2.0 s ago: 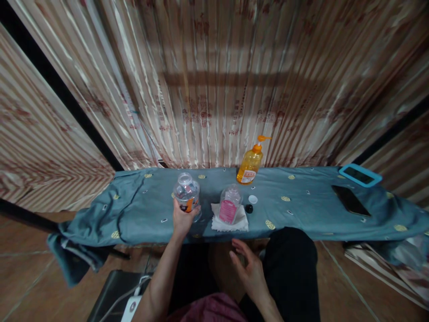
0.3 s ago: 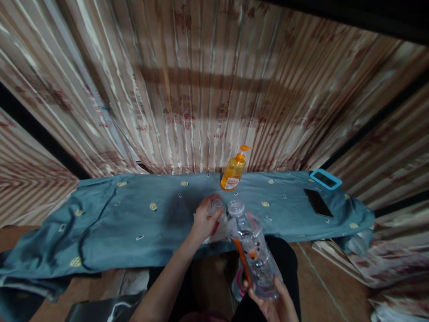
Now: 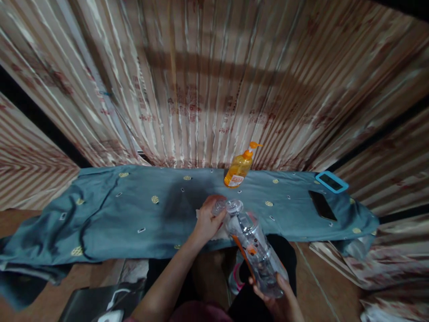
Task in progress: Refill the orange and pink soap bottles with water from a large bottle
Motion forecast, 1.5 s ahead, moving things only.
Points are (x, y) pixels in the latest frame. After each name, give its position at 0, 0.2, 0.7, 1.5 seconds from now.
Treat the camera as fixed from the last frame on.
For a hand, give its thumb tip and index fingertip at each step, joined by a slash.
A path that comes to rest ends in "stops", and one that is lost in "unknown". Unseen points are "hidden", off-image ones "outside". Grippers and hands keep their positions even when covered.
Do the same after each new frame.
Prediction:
large clear water bottle with silver and orange label: (256, 250) (258, 251) (260, 251) (265, 258)
right hand: (278, 271)/(264, 262) (279, 271)/(267, 262) (285, 273)/(274, 265) (299, 298)/(288, 268)

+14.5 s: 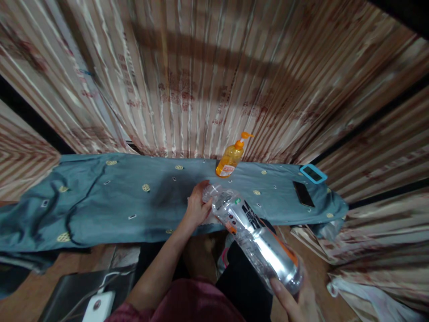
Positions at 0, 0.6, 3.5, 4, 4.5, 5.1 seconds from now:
right hand: (276, 267)/(279, 248) (275, 265)/(281, 251) (280, 287)/(282, 253) (279, 283)/(285, 249) stops

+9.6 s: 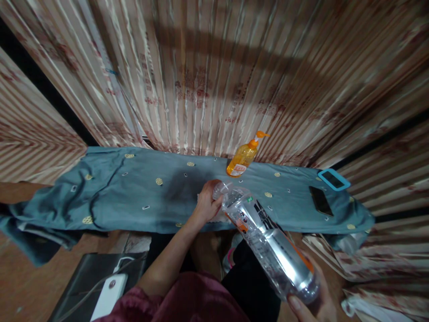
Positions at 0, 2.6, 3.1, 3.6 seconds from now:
large clear water bottle with silver and orange label: (271, 242) hidden hidden (265, 236)

